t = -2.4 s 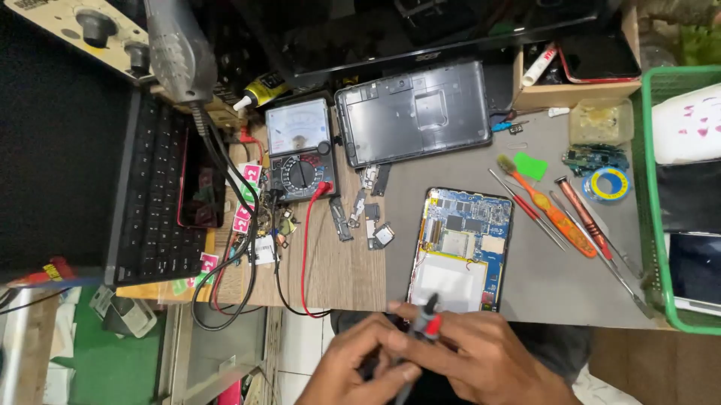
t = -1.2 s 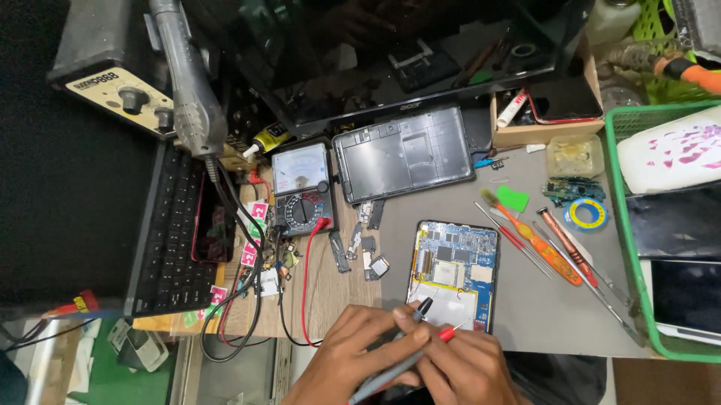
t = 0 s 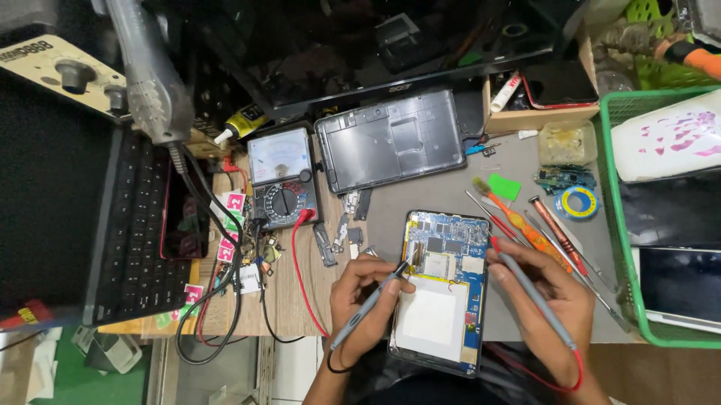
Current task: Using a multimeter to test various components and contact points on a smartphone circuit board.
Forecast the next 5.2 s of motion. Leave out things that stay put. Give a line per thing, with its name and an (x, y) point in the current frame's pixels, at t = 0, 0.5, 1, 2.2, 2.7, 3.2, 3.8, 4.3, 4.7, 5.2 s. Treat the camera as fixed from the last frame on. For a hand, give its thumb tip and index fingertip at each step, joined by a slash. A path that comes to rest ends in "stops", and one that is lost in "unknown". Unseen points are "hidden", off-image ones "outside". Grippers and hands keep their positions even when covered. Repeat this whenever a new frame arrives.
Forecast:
grey multimeter probe with black tip: (367, 306) (389, 326) (399, 335) (385, 300) stops
grey multimeter probe with red tip: (534, 295) (555, 294) (554, 274) (520, 278) (520, 277) (517, 276) (515, 277) (510, 276) (518, 279) (518, 279)
opened tablet with blue circuit board: (440, 292) (440, 292) (436, 282) (437, 273) stops
left hand: (397, 285)/(392, 271) (417, 291)/(404, 278) (424, 307)/(414, 297) (414, 271)/(401, 267) stops
right hand: (493, 271)/(500, 245) (520, 262)/(515, 253) (516, 248)/(508, 240) (476, 256)/(475, 249) (478, 253)/(473, 250) (474, 252)/(471, 251) (471, 252)/(468, 252) (473, 251)/(468, 255) (474, 255)/(472, 252) (474, 256)/(472, 248)

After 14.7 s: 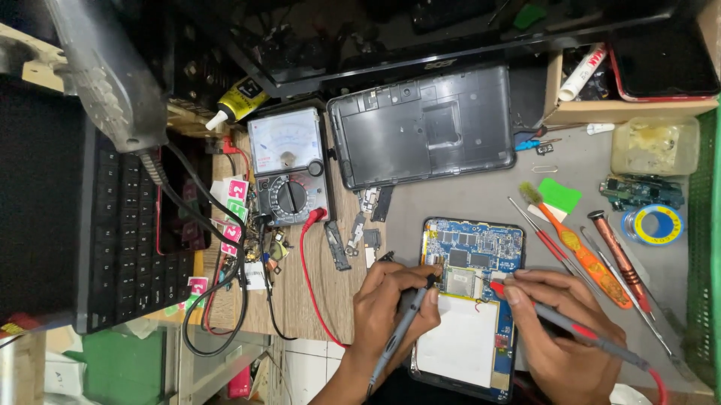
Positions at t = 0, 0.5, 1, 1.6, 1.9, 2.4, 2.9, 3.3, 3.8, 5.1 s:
left hand: (437, 289)/(422, 282) (441, 294)/(425, 289) (442, 295)/(428, 293) stops

